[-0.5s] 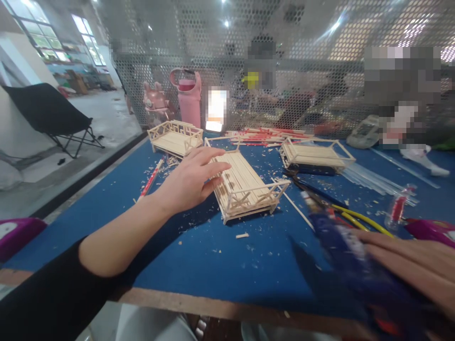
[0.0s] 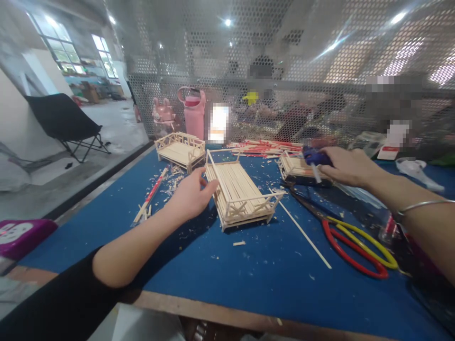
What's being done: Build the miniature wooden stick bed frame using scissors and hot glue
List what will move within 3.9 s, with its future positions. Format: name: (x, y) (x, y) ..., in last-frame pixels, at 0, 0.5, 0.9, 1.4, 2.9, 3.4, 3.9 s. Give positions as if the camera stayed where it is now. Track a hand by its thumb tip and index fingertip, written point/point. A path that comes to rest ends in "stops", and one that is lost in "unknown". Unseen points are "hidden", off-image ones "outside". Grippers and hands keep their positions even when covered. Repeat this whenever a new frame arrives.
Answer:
blue hot glue gun: (318, 158) (316, 160) (330, 166) stops
miniature wooden stick bed frame with crossed rails: (239, 192) (245, 186) (249, 186) stops
short wooden stick piece: (239, 243) (239, 243) (242, 241) (252, 231) hidden (275, 255) (277, 263)
left hand: (215, 181)/(210, 171) (226, 185)/(228, 178) (204, 165)/(202, 168) (244, 217)/(236, 221) (267, 247)/(259, 251) (286, 261)/(287, 260) (284, 268)/(281, 272)
right hand: (316, 160)/(319, 154) (332, 145)/(327, 132) (251, 247)/(240, 241) (258, 232)/(251, 238) (260, 242)/(262, 261) (286, 263)/(273, 260) (265, 266)/(269, 271)

